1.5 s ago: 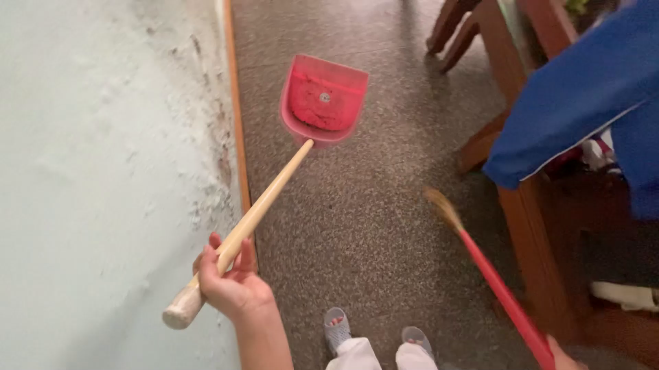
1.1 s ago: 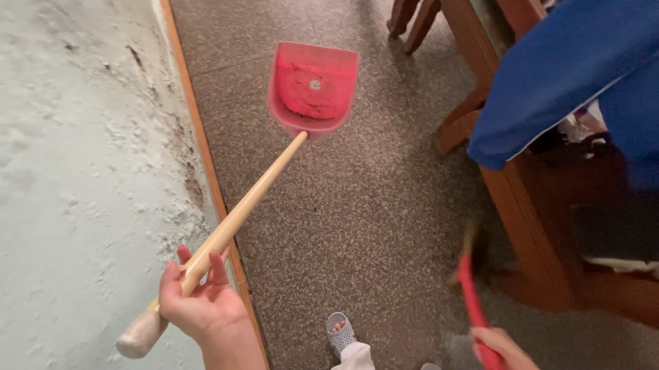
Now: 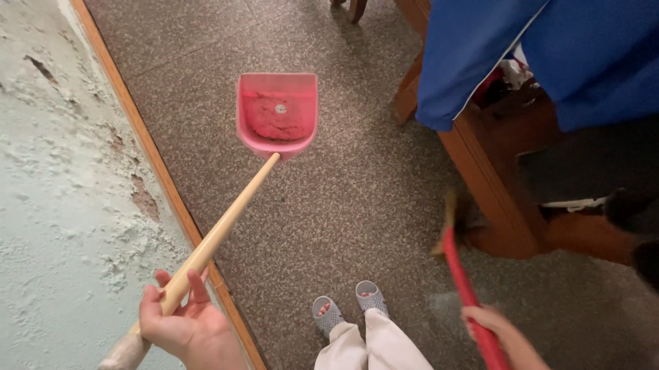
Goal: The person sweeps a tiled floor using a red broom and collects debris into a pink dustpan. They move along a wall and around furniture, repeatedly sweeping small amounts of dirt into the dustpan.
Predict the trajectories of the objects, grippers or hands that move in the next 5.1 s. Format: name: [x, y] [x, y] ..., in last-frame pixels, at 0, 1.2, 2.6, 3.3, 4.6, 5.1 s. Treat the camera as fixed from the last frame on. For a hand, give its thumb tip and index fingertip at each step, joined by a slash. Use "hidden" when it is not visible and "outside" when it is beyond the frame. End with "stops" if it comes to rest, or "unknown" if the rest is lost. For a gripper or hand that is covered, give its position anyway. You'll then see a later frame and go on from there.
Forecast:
pink dustpan with long wooden handle: [278, 121] [296, 104] [270, 105] [259, 106] [267, 117] [239, 103]
red-handled straw broom: [460, 280] [467, 255] hidden [391, 233] [374, 230] [426, 225]
left hand: [148, 291]/[155, 289] [203, 270]/[201, 268] [182, 261]/[186, 260] [155, 277]/[165, 277] [160, 283]/[170, 283] [147, 262]/[147, 263]
right hand: [466, 315]/[467, 318] [446, 285]/[452, 285] unknown

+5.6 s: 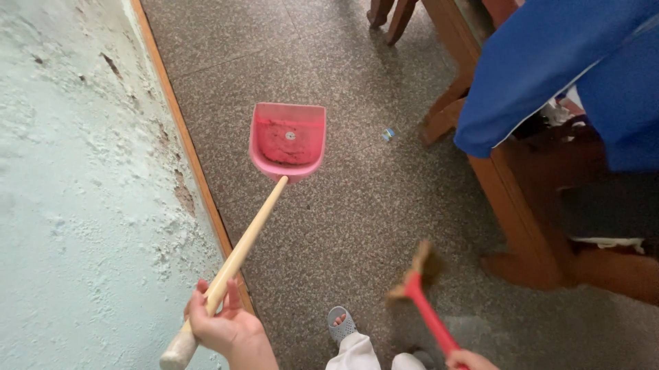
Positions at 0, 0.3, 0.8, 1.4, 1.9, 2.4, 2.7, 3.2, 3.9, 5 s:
pink dustpan with long wooden handle: [288, 146] [260, 148] [239, 158] [276, 227] [277, 221] [273, 221] [264, 235] [258, 243] [249, 257] [150, 143]
red-handled straw broom: [426, 310] [383, 266] [438, 206] [444, 169] [405, 182] [402, 181] [398, 162] [363, 210] [347, 214] [345, 293]
small blue wrapper scrap: [388, 135] [388, 135] [388, 135] [388, 135] [388, 135] [388, 135] [388, 135] [261, 214] [238, 242] [124, 126]
left hand: [196, 294]/[194, 295] [167, 313]/[163, 308] [167, 306]/[168, 306] [238, 293]/[243, 298] [240, 273]/[245, 276] [246, 267]/[252, 268] [244, 287]/[249, 288] [244, 291]/[248, 290] [238, 310]/[244, 308] [155, 347]/[153, 351]
right hand: [451, 360]/[448, 360] [398, 302]/[395, 293] [479, 268]/[472, 243] [449, 186]/[448, 185] [426, 200]/[414, 193] [485, 209]/[453, 184] [435, 190]/[420, 171] [422, 226]/[388, 209] [380, 231]/[363, 215] [407, 279]/[389, 282]

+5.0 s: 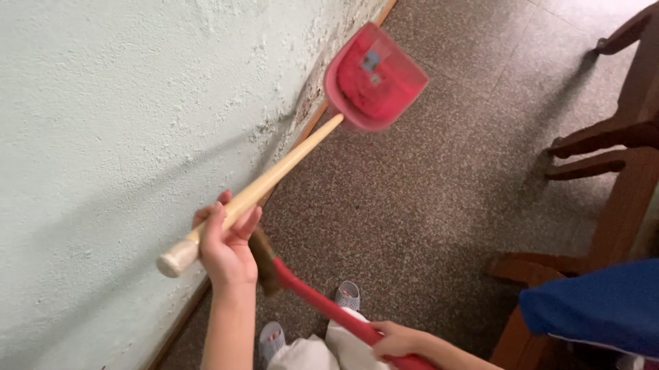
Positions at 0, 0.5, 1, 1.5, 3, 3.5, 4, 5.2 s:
pink dustpan with long wooden handle: [369, 87] [382, 71] [391, 65] [416, 30] outside outside outside [376, 104]
red-handled straw broom: [327, 306] [359, 244] [411, 240] [378, 250] [429, 184] [430, 205] [468, 151] [479, 143]
small blue wrapper scrap: [370, 62] [387, 52] [391, 64] [420, 24] outside outside outside [379, 101]
left hand: [222, 207]/[217, 207] [218, 200]/[214, 196] [221, 182]/[220, 182] [216, 160]/[222, 163] [287, 62]/[288, 70] [329, 39]/[320, 54] [334, 38]/[328, 49] [323, 139]/[324, 145]
right hand: [382, 354]/[363, 338] [375, 270]/[372, 262] [427, 278]/[417, 245] [402, 289]/[389, 273] [435, 208]/[436, 188] [476, 230]/[448, 219] [493, 175]/[475, 149] [477, 153]/[473, 154]

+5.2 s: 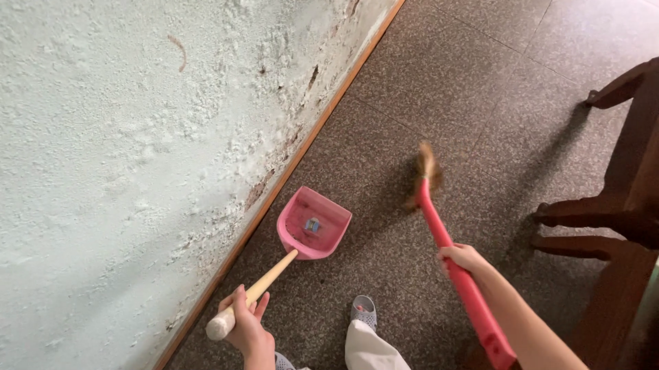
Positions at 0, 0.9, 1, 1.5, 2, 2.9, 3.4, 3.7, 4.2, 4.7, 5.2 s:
pink dustpan with long wooden handle: [310, 228] [295, 229] [294, 231] [286, 245] [265, 246] [237, 269] [227, 282] [221, 295] [217, 300] [230, 300] [232, 310]
red-handled straw broom: [445, 244] [403, 247] [408, 262] [450, 223] [368, 213] [379, 229] [359, 297] [397, 270] [331, 314] [429, 319] [368, 326]
small blue wrapper scrap: [312, 226] [296, 227] [296, 227] [285, 242] [265, 244] [236, 267] [227, 280] [220, 292] [217, 298] [230, 297] [232, 309]
left hand: [237, 289]/[242, 292] [267, 254]/[273, 255] [270, 252]/[276, 254] [238, 293]/[244, 293] [205, 297]/[212, 300] [205, 321]/[210, 322] [199, 332]/[209, 331] [187, 350]/[196, 350] [185, 352]/[197, 351] [204, 355]/[212, 357] outside/[202, 369]
right hand: [442, 257]/[439, 255] [424, 272]/[415, 260] [441, 293]/[423, 273] [468, 255]/[460, 225] [385, 235]/[380, 218] [400, 266]/[392, 233] outside/[406, 317] [436, 329]/[421, 277] [369, 363]/[354, 320] outside/[459, 344] outside/[378, 348]

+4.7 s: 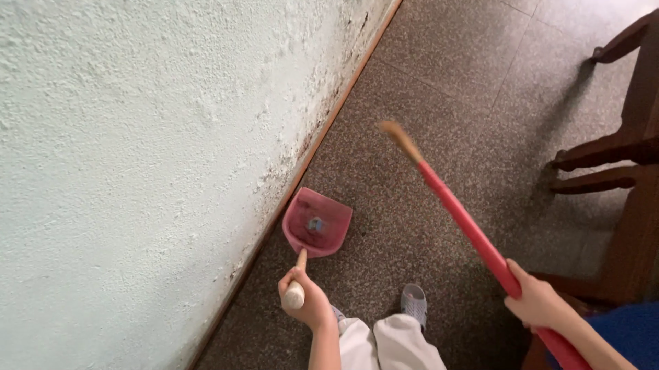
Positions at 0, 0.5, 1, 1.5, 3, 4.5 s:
pink dustpan with long wooden handle: [314, 227] [313, 238] [307, 242] [300, 237] [277, 248] [392, 100]
red-handled straw broom: [481, 243] [420, 260] [442, 256] [425, 185] [387, 268] [405, 231]
small blue wrapper scrap: [315, 224] [314, 236] [308, 240] [300, 232] [278, 246] [395, 95]
left hand: [297, 271]/[302, 274] [287, 287]/[291, 287] [278, 288]/[284, 289] [271, 287]/[275, 286] [260, 290]/[266, 290] [249, 244]/[252, 243]
right hand: [515, 302]/[508, 261] [434, 298]/[429, 280] [501, 322]/[485, 277] [435, 214]/[436, 198] [453, 330]/[430, 286] [419, 253]/[415, 250]

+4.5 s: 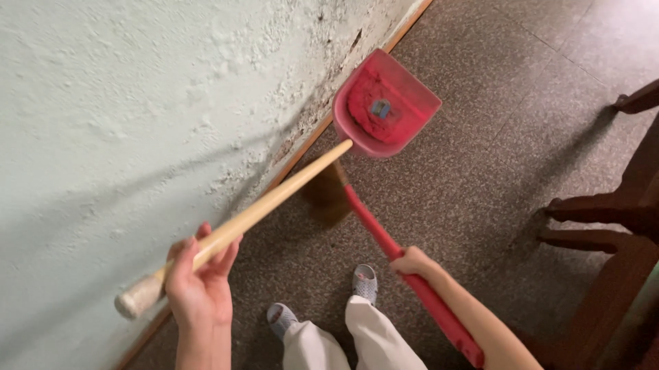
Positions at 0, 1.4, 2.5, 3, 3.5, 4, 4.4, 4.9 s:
pink dustpan with long wooden handle: [380, 112] [290, 165] [412, 47] [405, 66] [416, 45] [463, 85] [460, 105] [454, 102]
red-handled straw broom: [388, 245] [296, 272] [380, 241] [428, 219] [444, 253] [388, 330] [373, 242] [448, 300]
small blue wrapper scrap: [381, 109] [289, 164] [415, 42] [409, 61] [420, 43] [467, 84] [466, 105] [459, 101]
left hand: [192, 242]/[197, 242] [126, 317]/[131, 314] [233, 132]/[237, 139] [227, 125]/[229, 133] [266, 62]/[263, 61] [323, 54]/[319, 55] [326, 66]/[326, 68] [335, 76]/[331, 77]
right hand: [396, 270]/[394, 267] [318, 299]/[311, 279] [433, 317]/[425, 295] [436, 252]/[430, 229] [443, 354]/[460, 314] [349, 351]/[348, 351] [351, 273]/[358, 261] [396, 353]/[419, 343]

